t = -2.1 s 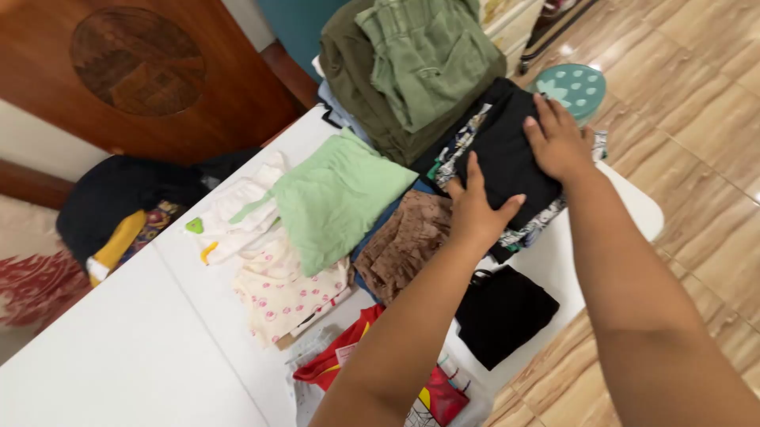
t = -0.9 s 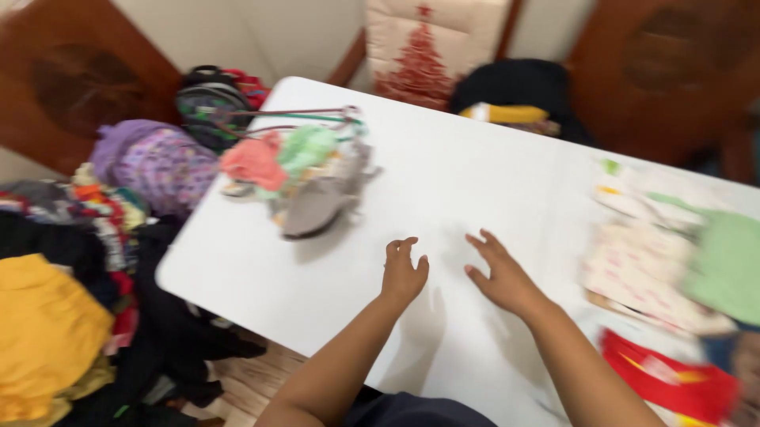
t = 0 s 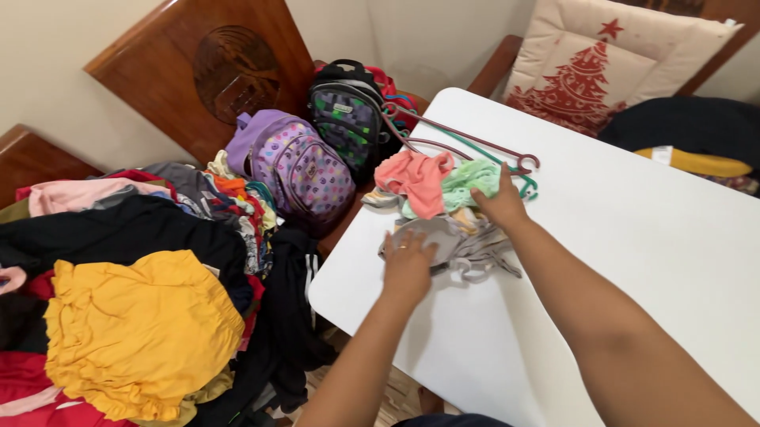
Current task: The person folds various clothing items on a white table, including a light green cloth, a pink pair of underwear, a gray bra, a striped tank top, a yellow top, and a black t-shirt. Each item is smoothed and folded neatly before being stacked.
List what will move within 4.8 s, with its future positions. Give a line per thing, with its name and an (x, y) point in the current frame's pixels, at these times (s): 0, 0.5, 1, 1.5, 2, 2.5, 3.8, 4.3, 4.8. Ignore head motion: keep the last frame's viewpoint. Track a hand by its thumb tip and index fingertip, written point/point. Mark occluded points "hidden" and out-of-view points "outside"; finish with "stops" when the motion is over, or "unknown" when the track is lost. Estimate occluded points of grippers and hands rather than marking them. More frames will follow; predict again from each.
light green underwear: (468, 183) (518, 255) (629, 314) (681, 358) (686, 399) (754, 422) (646, 390) (636, 381) (632, 372)
left hand: (421, 263)/(434, 247) (499, 232)/(504, 199) (549, 265)/(570, 245) (614, 306)/(598, 290) (576, 343)/(563, 333) (668, 372)/(671, 359) (629, 386)/(624, 370) (616, 384)/(603, 357) (588, 376)/(594, 364)
right hand: (474, 192)/(506, 164) (563, 250)/(560, 235) (696, 331)/(706, 320) outside outside outside (668, 370)/(680, 351) (664, 360)/(662, 334) (670, 356)/(672, 328)

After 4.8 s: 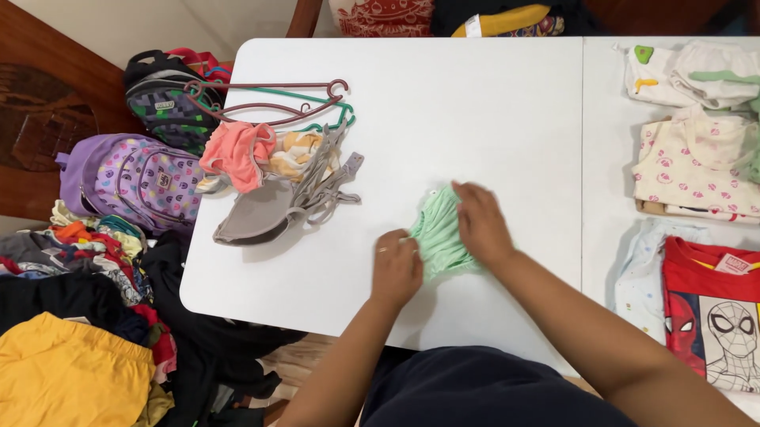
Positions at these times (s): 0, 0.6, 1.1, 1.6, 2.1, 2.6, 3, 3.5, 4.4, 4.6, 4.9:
light green underwear: (442, 235) (460, 240) (457, 242) (472, 233) (464, 233) (447, 238) (452, 238) (445, 224) (483, 253) (492, 255) (492, 259)
left hand: (414, 256)/(414, 244) (442, 202)/(457, 189) (450, 193)/(430, 179) (467, 232)/(462, 190) (411, 259)/(424, 251) (413, 257)/(409, 238) (401, 283)/(414, 263) (398, 249)/(393, 235) (474, 256)/(468, 247) (488, 259)/(482, 253) (487, 261)/(484, 246)
right hand: (461, 208)/(455, 184) (499, 243)/(507, 230) (519, 247)/(524, 240) (511, 241)/(503, 217) (504, 244)/(514, 229) (469, 234)/(455, 216) (504, 260)/(479, 250) (474, 214)/(487, 220) (526, 268)/(517, 256) (527, 267)/(523, 244) (514, 260)/(526, 245)

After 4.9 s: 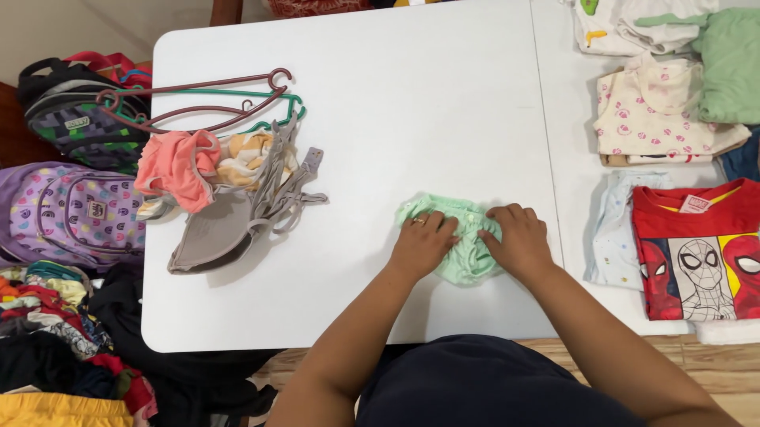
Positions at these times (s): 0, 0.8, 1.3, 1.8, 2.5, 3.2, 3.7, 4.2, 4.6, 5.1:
light green underwear: (461, 237) (447, 236) (438, 243) (441, 239) (435, 256) (420, 229) (414, 236) (408, 239) (390, 233) (385, 222)
left hand: (456, 240)/(451, 226) (405, 208)/(388, 211) (413, 230)/(414, 223) (439, 274)/(428, 270) (457, 316)/(444, 291) (404, 261)/(397, 247) (388, 242)/(372, 239) (387, 230)/(374, 238) (360, 226)/(345, 229) (401, 252)/(393, 219)
right hand: (481, 234)/(491, 217) (489, 202)/(497, 203) (454, 248)/(465, 245) (453, 273)/(459, 262) (481, 252)/(481, 225) (443, 228)/(450, 216) (430, 214)/(446, 205) (427, 206)/(431, 208) (409, 197)/(419, 184) (390, 223)/(396, 195)

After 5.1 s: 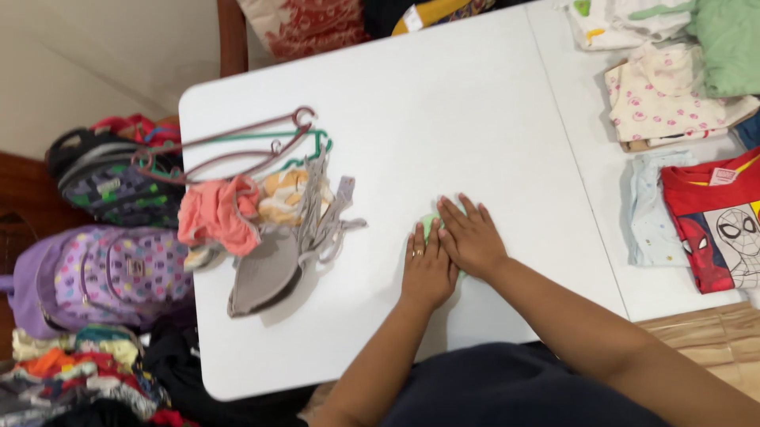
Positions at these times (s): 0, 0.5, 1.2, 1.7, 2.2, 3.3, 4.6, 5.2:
light green underwear: (435, 232) (463, 233) (639, 95) (657, 71) (632, 86) (615, 20) hidden hidden
coral pink underwear: (220, 212) (220, 212) (220, 212) (220, 212) (220, 212) (220, 212) (211, 220) (215, 285)
small white underwear: (650, 15) (650, 15) (651, 14) (634, 27) outside (641, 15) hidden hidden
left hand: (455, 260)/(443, 229) (465, 234)/(431, 196) (608, 83)/(600, 85) (622, 51)/(614, 59) (587, 68)/(594, 72) (602, 57)/(577, 59) (235, 236)/(230, 235) (134, 268)/(135, 252)
right hand: (441, 232)/(441, 204) (466, 229)/(473, 218) (656, 23)/(665, 2) (640, 11)/(650, 4) outside (635, 33)/(634, 14) (317, 279)/(296, 258) (207, 279)/(210, 250)

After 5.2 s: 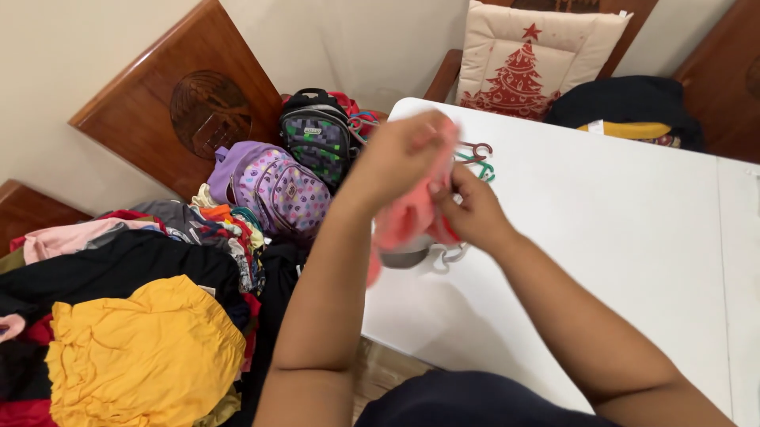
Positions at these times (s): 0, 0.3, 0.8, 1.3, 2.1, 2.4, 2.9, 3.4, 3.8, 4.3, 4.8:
coral pink underwear: (413, 202) (409, 226) (507, 308) (503, 315) (662, 344) (616, 338) (573, 314) stops
left hand: (433, 142)/(431, 134) (385, 135)/(389, 139) (580, 209)/(578, 193) (452, 290)/(447, 276) (530, 289)/(527, 268) (536, 275)/(528, 260) (593, 310)/(596, 297) (527, 284)/(527, 282) (417, 301)/(410, 302) (400, 335)/(395, 337) (395, 367)/(369, 337)
right hand: (434, 188)/(441, 172) (486, 237)/(484, 247) (575, 366)/(571, 354) (578, 289)/(582, 265) outside outside (639, 340)/(634, 321) (631, 335)/(627, 322) (602, 325)/(598, 312) (434, 348)/(422, 336) (434, 346)/(418, 330)

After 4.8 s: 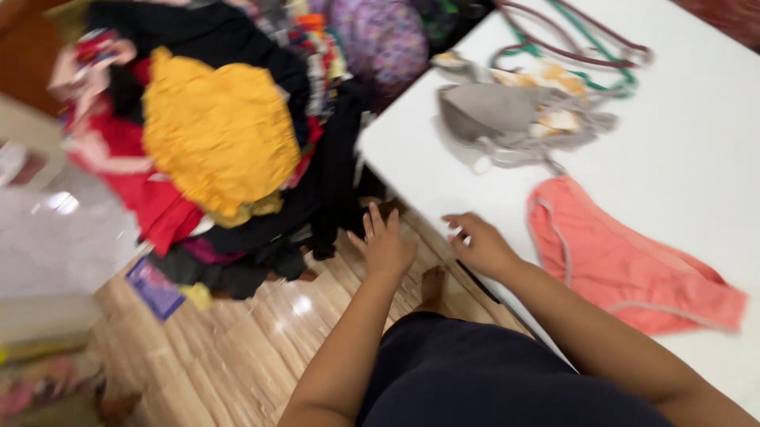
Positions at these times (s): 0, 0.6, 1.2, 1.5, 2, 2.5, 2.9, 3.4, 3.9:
left hand: (407, 245)/(394, 210) (595, 245)/(605, 235) (583, 235)/(576, 235) (549, 215)/(540, 213) (418, 227)/(412, 229) (377, 268)/(377, 236) (527, 243)/(542, 218) (604, 268)/(624, 241) (646, 306)/(675, 279)
right hand: (452, 242)/(443, 221) (639, 281)/(642, 268) (625, 285)/(627, 270) (606, 267)/(603, 250) (442, 230)/(434, 222) (422, 255)/(403, 233) (571, 264)/(575, 239) (740, 331)/(747, 307) (707, 313)/(709, 298)

